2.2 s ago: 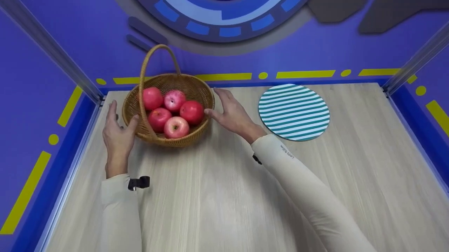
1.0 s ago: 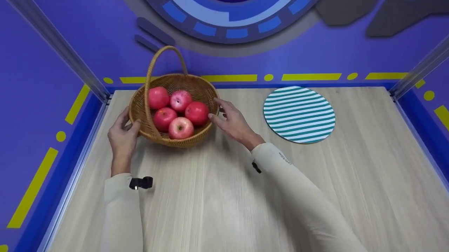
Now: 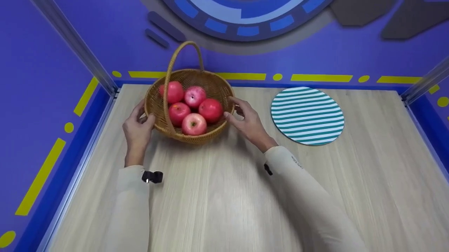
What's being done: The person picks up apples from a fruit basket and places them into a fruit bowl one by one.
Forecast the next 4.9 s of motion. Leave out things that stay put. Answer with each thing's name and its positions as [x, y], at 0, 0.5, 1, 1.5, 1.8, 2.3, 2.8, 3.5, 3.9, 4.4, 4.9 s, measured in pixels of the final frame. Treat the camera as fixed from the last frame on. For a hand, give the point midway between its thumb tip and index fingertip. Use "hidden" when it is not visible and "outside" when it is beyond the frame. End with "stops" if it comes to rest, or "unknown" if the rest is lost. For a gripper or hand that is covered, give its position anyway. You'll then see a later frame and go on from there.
wicker basket with handle: [189, 106] [194, 105] [200, 105] [204, 104] [207, 104] [213, 103] [217, 104] [219, 103] stops
red apple: [210, 110] [215, 110] [219, 110] [223, 109] [227, 109] [231, 109] [235, 109] [238, 109] stops
pinkish-red apple: [195, 97] [199, 96] [204, 96] [208, 96] [211, 95] [215, 94] [220, 95] [222, 94] stops
left hand: [153, 109] [158, 109] [163, 107] [168, 107] [170, 107] [175, 108] [180, 107] [182, 107] [183, 107] [184, 109] [186, 109]
right hand: [229, 108] [234, 108] [240, 109] [244, 108] [248, 107] [253, 108] [257, 109] [260, 108] stops

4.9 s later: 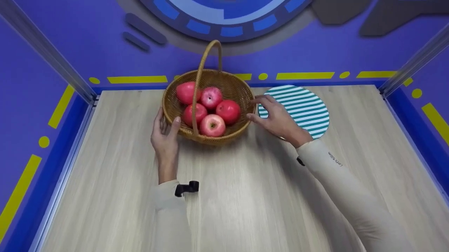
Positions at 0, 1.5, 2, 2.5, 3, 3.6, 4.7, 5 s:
red apple: [228, 112] [228, 112] [228, 113] [228, 113] [229, 111] [234, 101] [259, 83] [272, 76]
right hand: [250, 112] [228, 109] [228, 114] [229, 115] [230, 113] [234, 104] [264, 84] [277, 78]

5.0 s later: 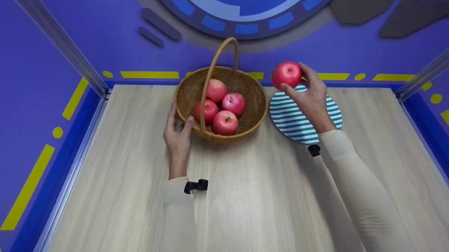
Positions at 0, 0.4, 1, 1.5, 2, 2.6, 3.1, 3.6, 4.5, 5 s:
red apple: [286, 76] [299, 75] [305, 81] [306, 85] [306, 90] [304, 92] stops
right hand: [291, 78] [303, 76] [310, 82] [310, 85] [310, 90] [308, 91] [307, 92] [310, 89] [291, 82] [280, 82]

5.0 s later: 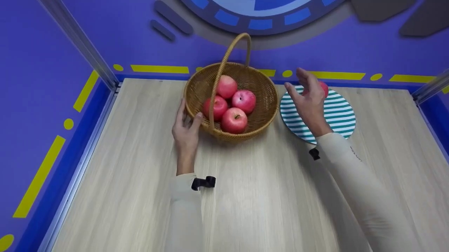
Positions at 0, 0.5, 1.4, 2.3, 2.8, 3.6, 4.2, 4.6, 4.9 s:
pinkish-red apple: [243, 101] [243, 101] [243, 101] [243, 101] [244, 101] [245, 101] [247, 99] [249, 95] [254, 92]
right hand: [293, 80] [284, 80] [257, 86] [250, 94] [249, 100] [247, 103] [249, 101] [252, 97] [257, 95]

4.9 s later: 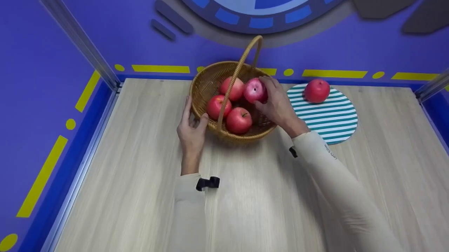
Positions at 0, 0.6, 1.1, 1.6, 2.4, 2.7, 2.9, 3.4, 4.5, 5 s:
pinkish-red apple: [255, 91] [264, 87] [276, 85] [294, 84] [304, 87] [306, 89] [305, 92] [301, 93] [299, 99] [300, 99]
right hand: [258, 93] [268, 90] [281, 89] [299, 88] [310, 89] [312, 91] [311, 93] [307, 96] [306, 101] [305, 100]

